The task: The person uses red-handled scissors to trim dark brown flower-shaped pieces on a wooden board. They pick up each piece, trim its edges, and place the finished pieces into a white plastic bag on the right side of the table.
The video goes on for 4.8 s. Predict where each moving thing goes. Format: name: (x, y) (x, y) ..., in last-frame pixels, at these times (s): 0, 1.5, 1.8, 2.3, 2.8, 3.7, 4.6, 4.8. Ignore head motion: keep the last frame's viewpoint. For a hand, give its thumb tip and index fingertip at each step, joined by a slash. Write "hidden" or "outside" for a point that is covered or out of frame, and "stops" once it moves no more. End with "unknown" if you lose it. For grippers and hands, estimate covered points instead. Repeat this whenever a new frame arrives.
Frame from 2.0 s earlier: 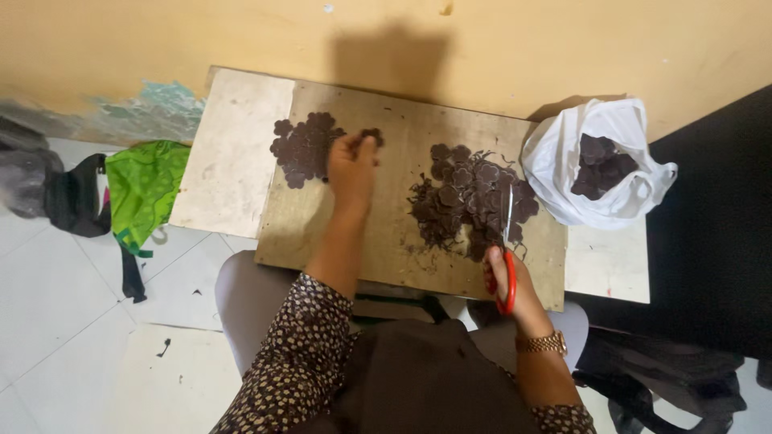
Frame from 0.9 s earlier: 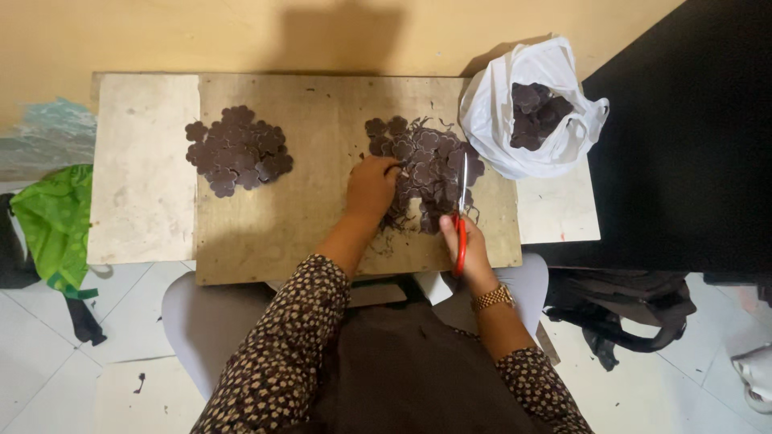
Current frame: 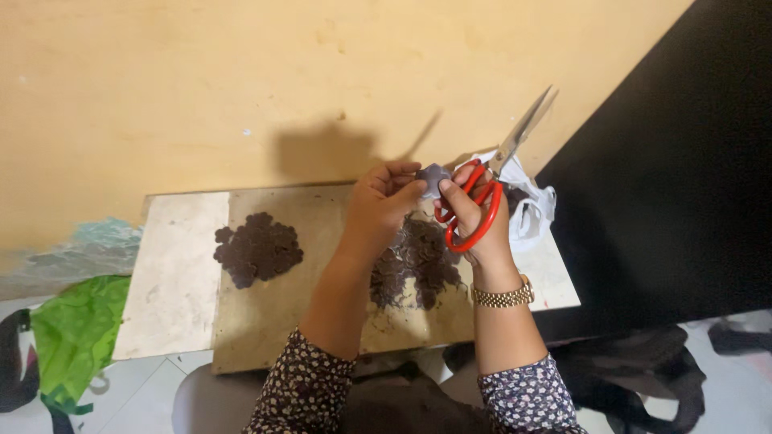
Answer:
red-handled scissors: (492, 172) (447, 237) (469, 230) (424, 271) (411, 295) (406, 299) (416, 306) (418, 307)
dark brown flower-shaped piece: (432, 181) (374, 227) (398, 233) (387, 215) (391, 238) (390, 247) (397, 252) (399, 253)
left hand: (421, 184)/(418, 167) (352, 227)/(347, 213) (386, 239)/(383, 222) (382, 227)/(381, 217) (390, 248)/(388, 244) (391, 259)/(389, 258) (394, 264)/(393, 260) (397, 265)/(394, 264)
right hand: (446, 182)/(460, 182) (394, 238)/(415, 236) (414, 234)/(435, 234) (387, 294)/(401, 288) (385, 308)/(387, 307) (398, 308)/(379, 305) (411, 317)/(395, 317) (413, 315)/(398, 318)

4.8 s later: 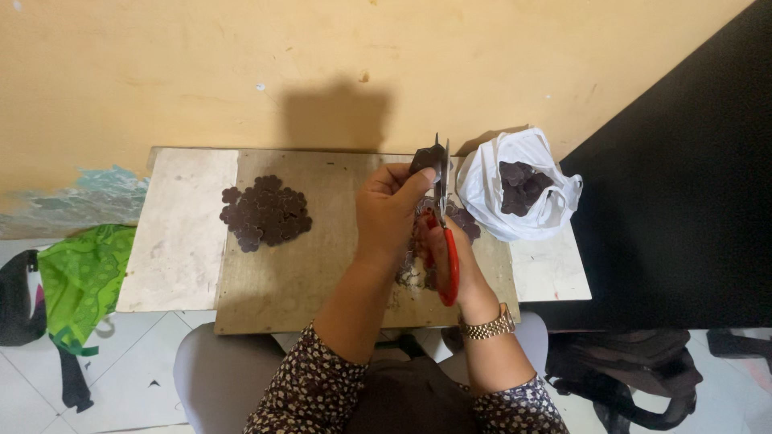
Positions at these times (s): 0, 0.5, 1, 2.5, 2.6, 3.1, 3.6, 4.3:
red-handled scissors: (442, 221) (445, 220) (447, 218) (456, 254) stops
dark brown flower-shaped piece: (429, 163) (430, 163) (431, 161) (439, 204) (442, 205) (447, 204) (438, 206) (445, 208)
left hand: (426, 174)/(422, 175) (429, 173)/(425, 169) (430, 170)/(425, 170) (440, 211)/(434, 216) (443, 211)/(439, 215) (448, 212)/(444, 214) (440, 212)/(439, 216) (447, 212)/(444, 207)
right hand: (438, 224)/(419, 233) (436, 222)/(426, 238) (437, 219)/(428, 235) (451, 273)/(431, 267) (453, 272)/(433, 265) (453, 263)/(430, 249) (449, 275)/(432, 258) (453, 276)/(424, 253)

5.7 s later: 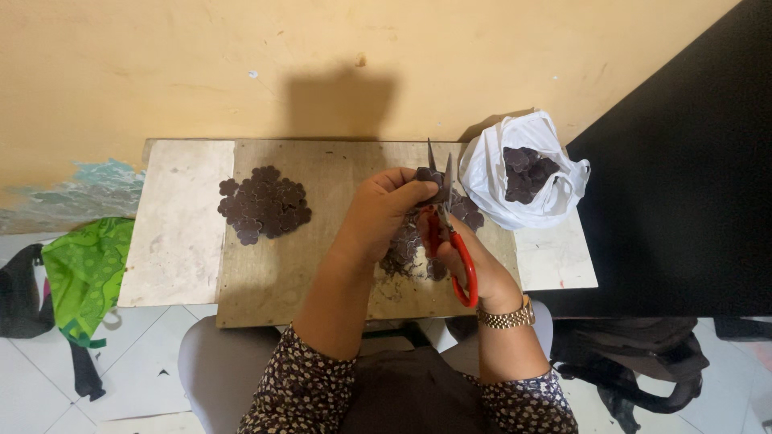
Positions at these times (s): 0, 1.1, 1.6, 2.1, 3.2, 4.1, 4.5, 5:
dark brown flower-shaped piece: (429, 183) (433, 187) (428, 184) (424, 189) (413, 188) stops
left hand: (428, 186)/(432, 187) (429, 186)/(421, 194) (428, 186)/(420, 190) (423, 190)/(417, 195) (412, 188)/(411, 191) stops
right hand: (440, 250)/(420, 233) (439, 242)/(413, 226) (429, 226)/(419, 236) (437, 238)/(421, 245) (430, 241)/(421, 255) stops

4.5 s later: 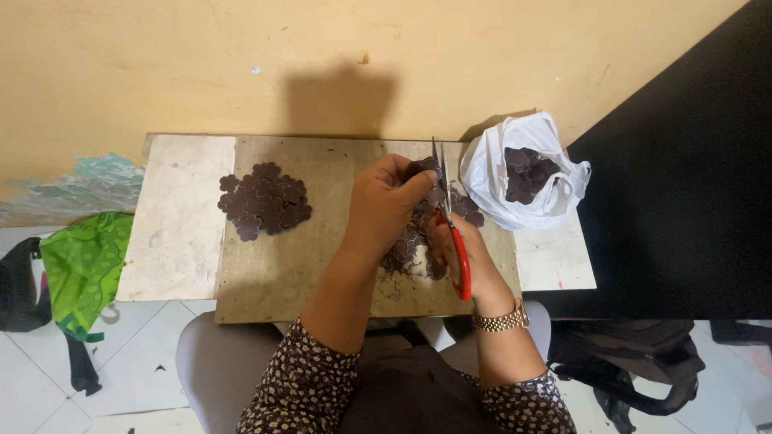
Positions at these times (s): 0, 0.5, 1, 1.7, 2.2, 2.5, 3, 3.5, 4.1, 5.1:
red-handled scissors: (449, 221) (448, 222) (447, 223) (452, 233) (452, 237) (451, 237) (450, 238) (454, 242) (454, 247) (459, 255)
dark brown flower-shaped piece: (423, 172) (422, 170) (421, 169) (425, 184) (426, 184) (427, 181) (428, 181) (436, 192) (439, 197) (449, 211)
left hand: (431, 174)/(423, 178) (428, 174)/(424, 174) (428, 173)/(425, 168) (433, 194)/(428, 182) (430, 194)/(418, 173) (430, 191)/(411, 170) (429, 190)/(409, 168) (438, 203)/(416, 180) (439, 209)/(418, 189) (450, 223)/(445, 214)
right hand: (437, 228)/(431, 240) (439, 224)/(431, 243) (437, 225)/(430, 239) (442, 242)/(437, 256) (441, 243)/(437, 260) (443, 242)/(437, 258) (439, 243)/(436, 257) (444, 249)/(444, 263) (445, 265)/(439, 268) (445, 276)/(433, 267)

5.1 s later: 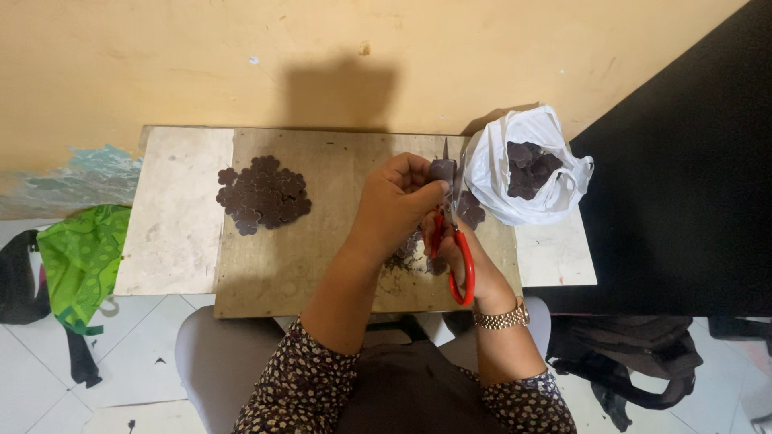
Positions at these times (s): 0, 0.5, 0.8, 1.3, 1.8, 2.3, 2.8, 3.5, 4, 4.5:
red-handled scissors: (452, 221) (453, 222) (454, 222) (455, 222) (454, 225) (453, 227) (456, 226) (460, 231) (457, 237) (453, 239)
dark brown flower-shaped piece: (443, 174) (440, 171) (440, 174) (444, 184) (439, 188) (438, 188) (442, 188) (452, 198) (443, 200) (429, 198)
left hand: (443, 186)/(439, 177) (441, 176)/(439, 176) (442, 181)/(439, 180) (445, 192)/(443, 186) (444, 186)/(443, 183) (441, 186)/(442, 186) (444, 186)/(445, 185) (449, 198)/(445, 199) (439, 198)/(437, 197) (429, 196)/(429, 192)
right hand: (438, 239)/(426, 234) (441, 242)/(422, 222) (455, 241)/(426, 232) (453, 239)/(426, 233) (454, 244)/(421, 228) (455, 252)/(422, 225) (456, 243)/(434, 243) (457, 243)/(437, 248) (449, 242)/(438, 253) (443, 245)/(438, 262)

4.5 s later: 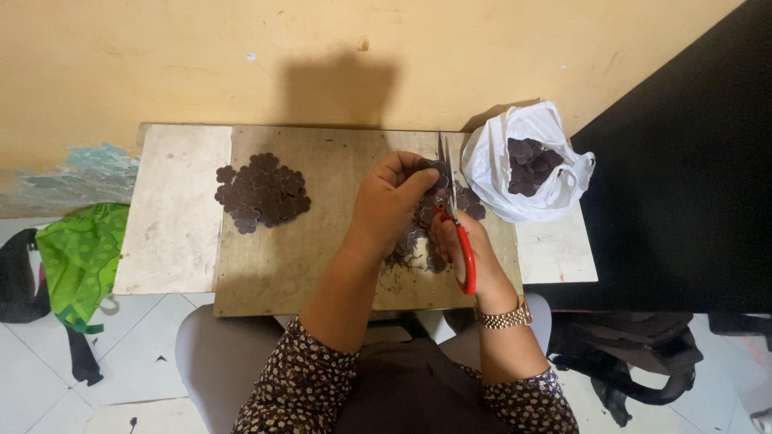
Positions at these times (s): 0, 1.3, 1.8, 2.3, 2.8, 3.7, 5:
left hand: (431, 173)/(431, 169) (437, 179)/(430, 173) (436, 181)/(430, 177) (433, 181)/(425, 177) (429, 178)/(419, 158) (431, 183)/(418, 172) (424, 188)/(413, 169)
right hand: (445, 221)/(440, 239) (443, 233)/(433, 242) (440, 237)/(431, 240) (441, 225)/(432, 241) (439, 230)/(434, 245) (442, 233)/(437, 247) (440, 237)/(441, 252)

